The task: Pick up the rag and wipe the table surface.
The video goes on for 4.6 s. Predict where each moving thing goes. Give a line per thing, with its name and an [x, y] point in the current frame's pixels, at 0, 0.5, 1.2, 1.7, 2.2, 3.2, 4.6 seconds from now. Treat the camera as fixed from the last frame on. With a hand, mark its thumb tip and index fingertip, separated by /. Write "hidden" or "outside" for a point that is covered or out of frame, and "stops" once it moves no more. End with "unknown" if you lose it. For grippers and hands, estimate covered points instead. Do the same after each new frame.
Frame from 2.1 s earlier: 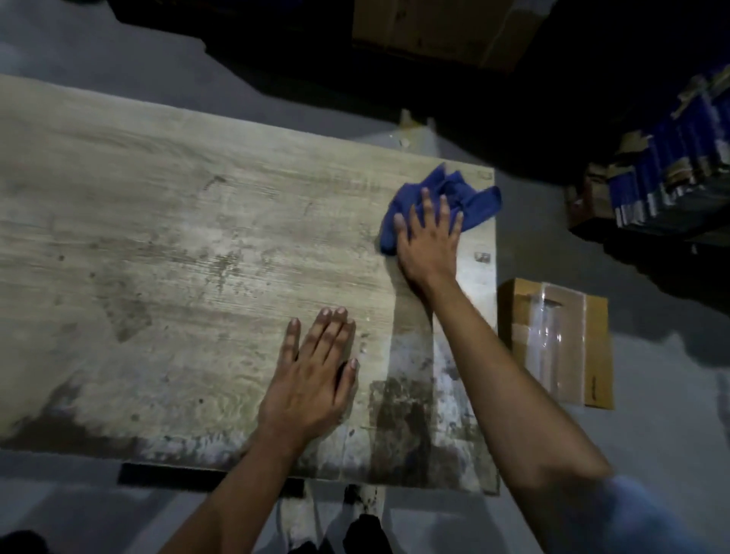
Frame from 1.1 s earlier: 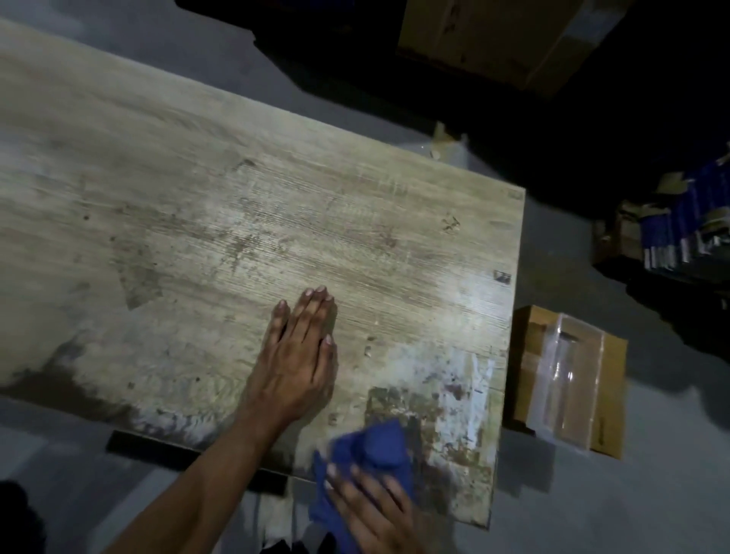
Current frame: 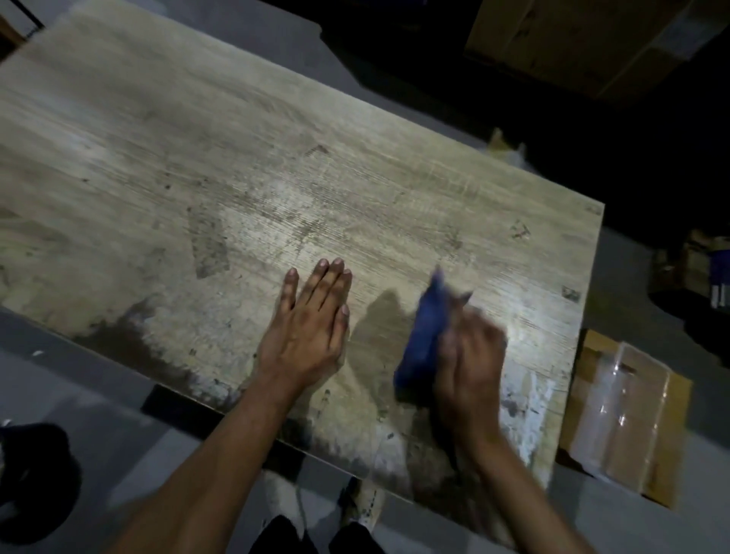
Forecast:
blue rag: [427, 337] [376, 219] [418, 193] [208, 386] [384, 130] [250, 134] outside
left hand: [340, 307]/[342, 266] [321, 296]/[317, 255] [251, 260]/[254, 224] [177, 227]/[180, 195] [175, 223]/[175, 188] [87, 179]/[87, 147] outside
right hand: [456, 329]/[446, 306] [350, 237]/[362, 204] [416, 170]/[429, 186] [202, 422]/[189, 394] [369, 127]/[391, 131] [227, 128]/[256, 115] outside

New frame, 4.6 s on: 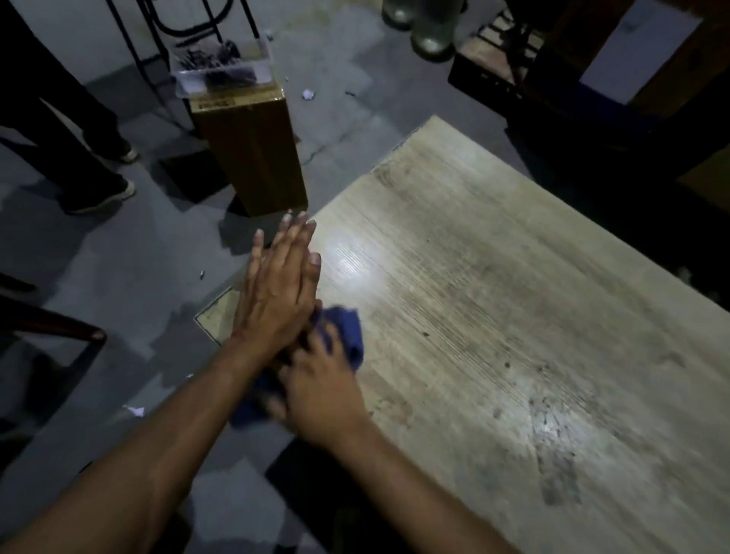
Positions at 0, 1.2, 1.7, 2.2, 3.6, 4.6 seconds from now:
blue rag: [314, 356] [319, 367] [532, 210] [510, 485] outside outside
left hand: [324, 256]/[318, 222] [317, 238]/[312, 205] [386, 274]/[388, 241] [472, 312]/[478, 280] [594, 424]/[583, 385] outside
right hand: [270, 393]/[279, 365] [316, 395]/[304, 368] [507, 216]/[516, 204] outside/[475, 518] outside outside

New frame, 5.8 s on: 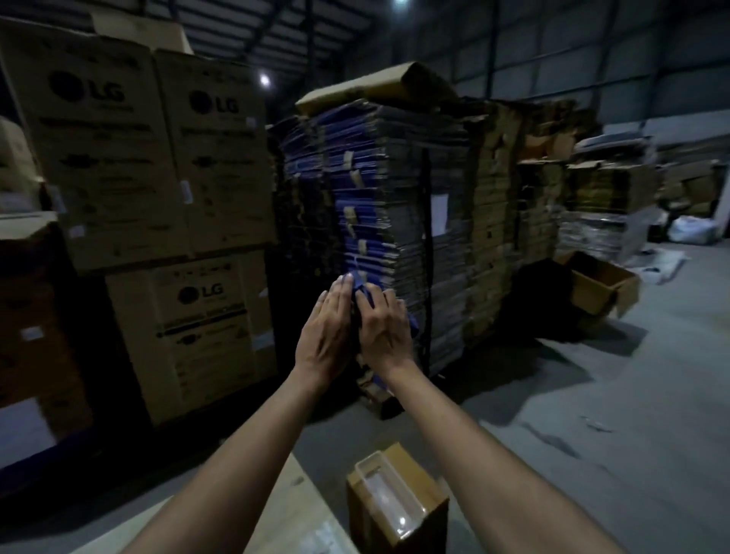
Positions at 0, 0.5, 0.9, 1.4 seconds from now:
blue rag: [360, 299] [411, 308] [397, 363] [394, 447]
left hand: [347, 318]/[345, 279] [402, 327]/[400, 297] [392, 381]/[390, 357] [385, 455]/[384, 434]
right hand: [363, 314]/[361, 292] [412, 315]/[411, 302] [399, 366]/[400, 359] [395, 447]/[399, 453]

